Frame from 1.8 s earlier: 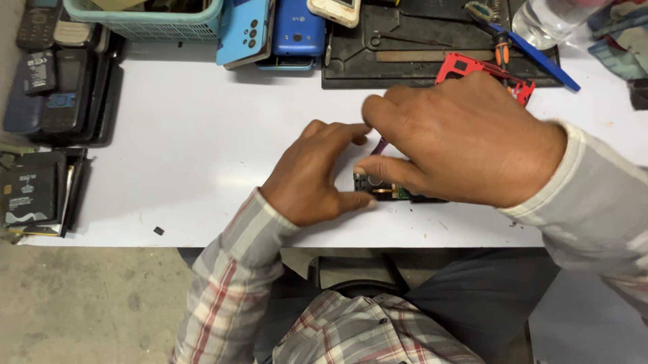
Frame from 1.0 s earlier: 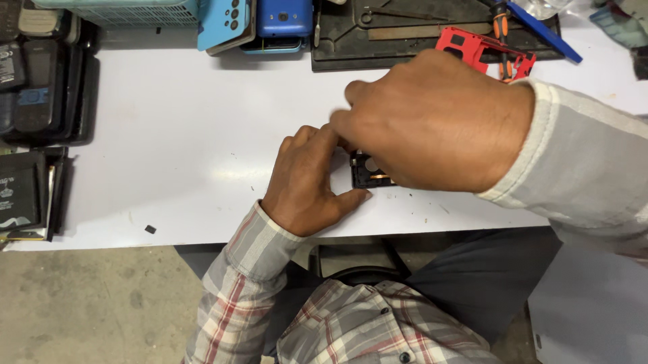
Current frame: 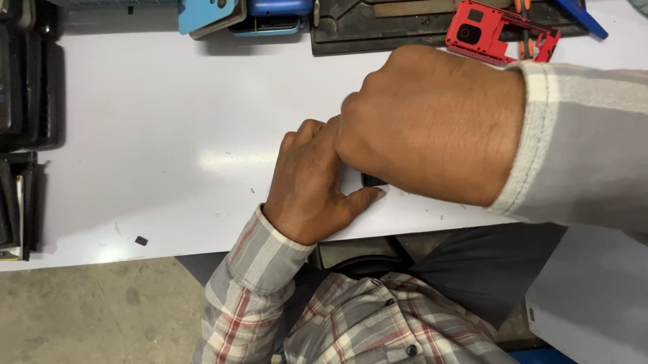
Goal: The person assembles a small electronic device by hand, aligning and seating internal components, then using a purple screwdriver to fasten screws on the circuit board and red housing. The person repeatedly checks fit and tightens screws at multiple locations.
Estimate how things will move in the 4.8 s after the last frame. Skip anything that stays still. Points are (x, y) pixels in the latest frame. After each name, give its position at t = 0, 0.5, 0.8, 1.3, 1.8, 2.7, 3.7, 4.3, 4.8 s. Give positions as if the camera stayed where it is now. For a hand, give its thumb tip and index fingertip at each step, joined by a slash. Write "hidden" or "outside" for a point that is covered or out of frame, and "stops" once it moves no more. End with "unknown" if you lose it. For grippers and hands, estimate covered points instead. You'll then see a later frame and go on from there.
black keypad phone body: (372, 181) (372, 181) (368, 183) (377, 177) (387, 172) (385, 171) (413, 154) stops
purple screwdriver: hidden hidden hidden hidden (384, 129) (381, 116) (458, 135) (437, 153) (420, 161)
small oval speaker: hidden hidden hidden hidden hidden hidden (424, 158) (408, 160) (394, 162)
left hand: (379, 197)/(360, 122) (375, 196)/(358, 119) (371, 197)/(361, 136) (373, 191)/(360, 133) (370, 195)/(359, 129) (371, 196)/(361, 117) (369, 186)/(354, 105) (374, 188)/(357, 104) (375, 188)/(356, 104)
right hand: (402, 150)/(403, 137) (390, 153)/(386, 136) (396, 156)/(391, 145) (382, 162)/(374, 148) (386, 152)/(377, 136) (375, 142)/(378, 128) (451, 153)/(448, 128) (416, 170)/(430, 150) (412, 174)/(397, 142)

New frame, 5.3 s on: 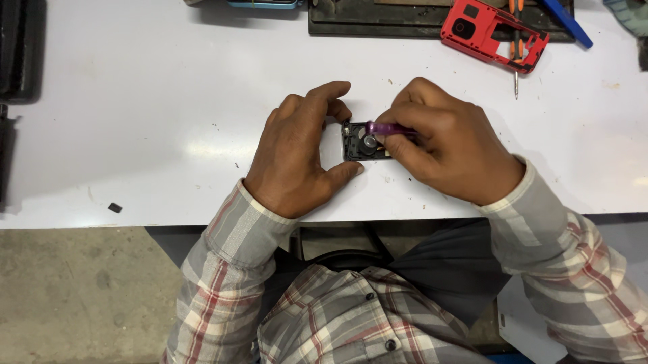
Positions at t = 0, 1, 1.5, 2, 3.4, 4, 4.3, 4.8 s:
black keypad phone body: (381, 145) (379, 146) (387, 141) (381, 142) (388, 142) (398, 143) (396, 144) (393, 144)
purple screwdriver: (391, 129) (380, 122) (383, 127) (381, 155) (389, 161) (465, 119) (417, 168) (411, 169)
left hand: (357, 174)/(344, 87) (358, 172)/(346, 85) (357, 173)/(345, 87) (358, 172)/(343, 86) (352, 169)/(352, 142) (353, 172)/(353, 123) (356, 178)/(365, 140) (357, 176)/(366, 147)
right hand: (386, 142)/(380, 127) (371, 135)/(369, 115) (376, 142)/(370, 122) (394, 153)/(369, 139) (406, 157)/(384, 142) (460, 124)/(441, 103) (419, 160)/(399, 141) (411, 166)/(393, 145)

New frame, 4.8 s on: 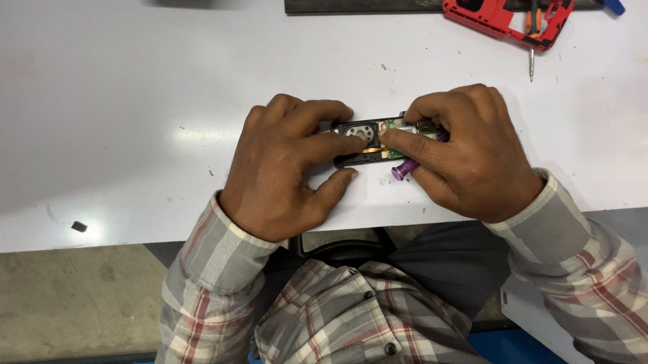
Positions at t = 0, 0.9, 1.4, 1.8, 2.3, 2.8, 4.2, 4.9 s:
red phone housing: (508, 14) (508, 14) (508, 14) (508, 14) (508, 14) (508, 14) (503, 7) (484, 51)
purple screwdriver: (410, 165) (394, 103) (390, 92) (390, 97) (390, 99) (389, 96) (435, 105) (435, 105)
left hand: (350, 177)/(358, 144) (346, 177)/(347, 95) (351, 178)/(357, 146) (350, 178)/(358, 145) (350, 179)/(356, 153) (348, 178)/(354, 152) (342, 174)/(345, 98) (343, 174)/(340, 83)
right hand: (410, 161)/(389, 139) (404, 137)/(386, 112) (397, 140)/(388, 121) (405, 143)/(393, 124) (407, 138)/(392, 124) (402, 142)/(394, 125) (528, 48)/outside (495, 90)/(528, 22)

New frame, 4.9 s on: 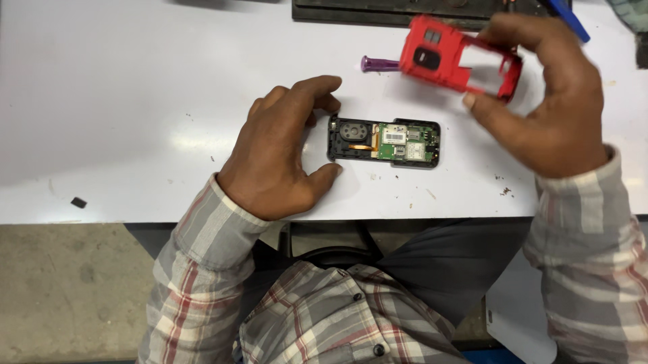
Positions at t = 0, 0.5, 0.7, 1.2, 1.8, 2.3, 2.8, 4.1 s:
black keypad phone body: (384, 142) (397, 139) (398, 138) (399, 141) (400, 140) (389, 119) (405, 141) (403, 124)
red phone housing: (462, 60) (382, 136) (383, 136) (383, 140) (385, 138) (406, 106) (424, 111) (395, 113)
left hand: (332, 169)/(333, 82) (336, 164)/(334, 71) (336, 167)/(337, 74) (339, 164)/(352, 112) (339, 163)/(340, 85) (381, 130)/(387, 82) (383, 133)/(394, 87) (375, 120)/(387, 108)
right hand: (474, 98)/(501, 37) (406, 167)/(403, 101) (407, 167)/(402, 101) (406, 175)/(401, 117) (403, 172)/(407, 112) (417, 162)/(427, 100) (446, 162)/(450, 102) (393, 170)/(418, 98)

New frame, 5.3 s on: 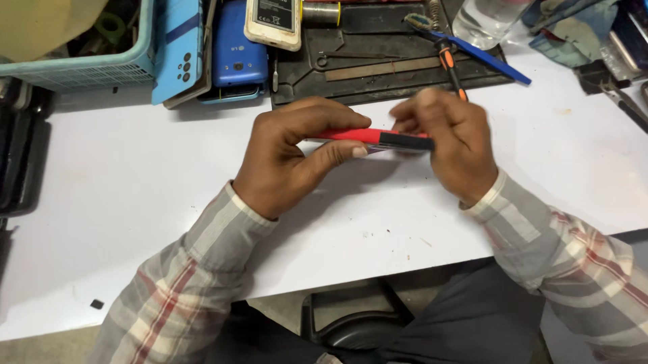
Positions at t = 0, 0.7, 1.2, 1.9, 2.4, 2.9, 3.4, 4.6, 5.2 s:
black keypad phone body: (380, 140) (358, 140) (353, 131) (383, 130) (383, 135) (369, 142) (377, 132) (371, 130) (359, 144)
red phone housing: (359, 135) (341, 121) (342, 158) (353, 129) (365, 136) (356, 148) (368, 138) (357, 123) (339, 134)
purple screwdriver: (378, 150) (378, 150) (378, 150) (378, 150) (378, 150) (378, 150) (378, 150) (378, 150) (421, 87)
left hand: (364, 153)/(365, 122) (349, 129)/(353, 119) (339, 112)/(342, 115) (363, 151)/(358, 118) (362, 143)/(363, 126) (355, 140)/(356, 127) (373, 169)/(369, 126) (326, 114)/(334, 95) (313, 131)/(315, 102)
right hand: (425, 95)/(393, 119) (405, 130)/(392, 114) (407, 120)/(390, 128) (391, 144)/(392, 113) (389, 141)/(394, 124) (397, 133)/(395, 130) (418, 101)/(404, 101) (415, 114)/(397, 108) (442, 92)/(444, 86)

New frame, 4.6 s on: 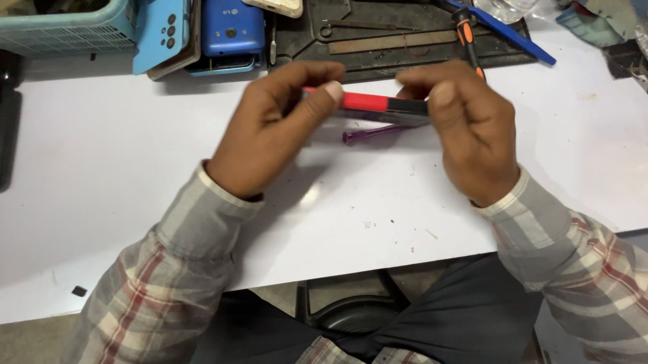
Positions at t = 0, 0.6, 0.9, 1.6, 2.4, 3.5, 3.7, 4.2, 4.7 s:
black keypad phone body: (380, 111) (365, 126) (374, 140) stops
red phone housing: (364, 102) (344, 114) (362, 143) stops
purple screwdriver: (387, 130) (444, 59) outside outside outside (449, 20) (423, 48) (404, 65) (400, 68)
left hand: (331, 91)/(339, 70) (316, 111)/(318, 77) (335, 170)/(340, 102) (345, 185)/(345, 124) (345, 188)/(344, 127) (341, 180)/(336, 123) (339, 191)/(321, 126) (339, 192)/(319, 130) (341, 192)/(319, 131)
right hand: (430, 94)/(409, 87) (458, 70)/(461, 64) (481, 9)/(478, 22) (422, 9)/(427, 9) (424, 13)/(431, 16) (422, 35)/(426, 40) (398, 68)/(401, 72) (378, 88)/(382, 90) (375, 91)/(379, 92)

